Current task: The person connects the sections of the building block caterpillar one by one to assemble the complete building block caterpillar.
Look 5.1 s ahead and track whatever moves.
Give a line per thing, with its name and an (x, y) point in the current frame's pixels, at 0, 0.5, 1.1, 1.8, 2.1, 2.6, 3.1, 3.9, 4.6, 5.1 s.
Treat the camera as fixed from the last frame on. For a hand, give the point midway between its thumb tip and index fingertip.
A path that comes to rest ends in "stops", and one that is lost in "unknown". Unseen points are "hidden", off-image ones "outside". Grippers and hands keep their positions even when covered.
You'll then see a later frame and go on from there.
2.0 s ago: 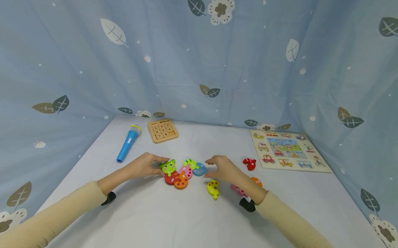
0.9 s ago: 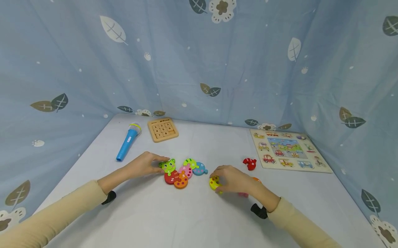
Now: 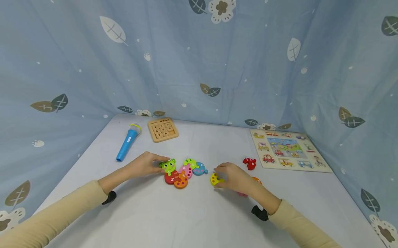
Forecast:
yellow caterpillar block: (215, 180) (215, 179) (215, 178) (214, 177) (214, 177) (213, 176) (209, 172) stops
right hand: (213, 182) (212, 182) (217, 180) (214, 180) (213, 179) (212, 178) (207, 173) (205, 174) (207, 172) (223, 176)

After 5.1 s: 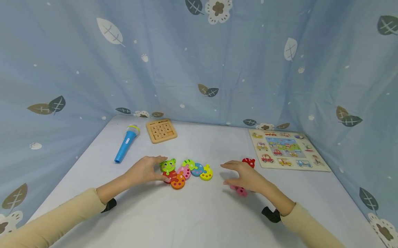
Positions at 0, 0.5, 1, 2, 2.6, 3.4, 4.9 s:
red striped caterpillar block: (249, 163) (249, 163) (249, 163) (228, 157) (218, 158) (211, 164) (211, 167)
right hand: (222, 176) (244, 168) (248, 166) (227, 160) (216, 160) (210, 167) (217, 171)

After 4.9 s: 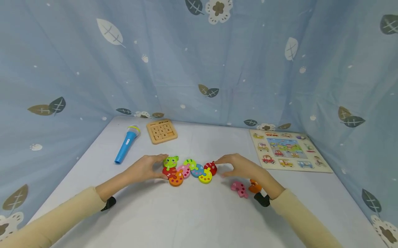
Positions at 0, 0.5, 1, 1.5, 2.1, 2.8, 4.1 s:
pink spotted caterpillar block: (240, 189) (240, 189) (239, 188) (238, 187) (235, 176) (224, 161) (216, 161)
right hand: (217, 172) (231, 184) (236, 193) (236, 191) (232, 179) (220, 164) (214, 164)

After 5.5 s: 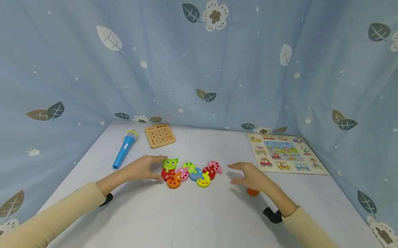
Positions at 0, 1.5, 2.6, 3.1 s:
orange caterpillar tail block: (253, 191) (235, 171) (223, 169) (223, 169)
right hand: (229, 176) (232, 174) (220, 173) (220, 174)

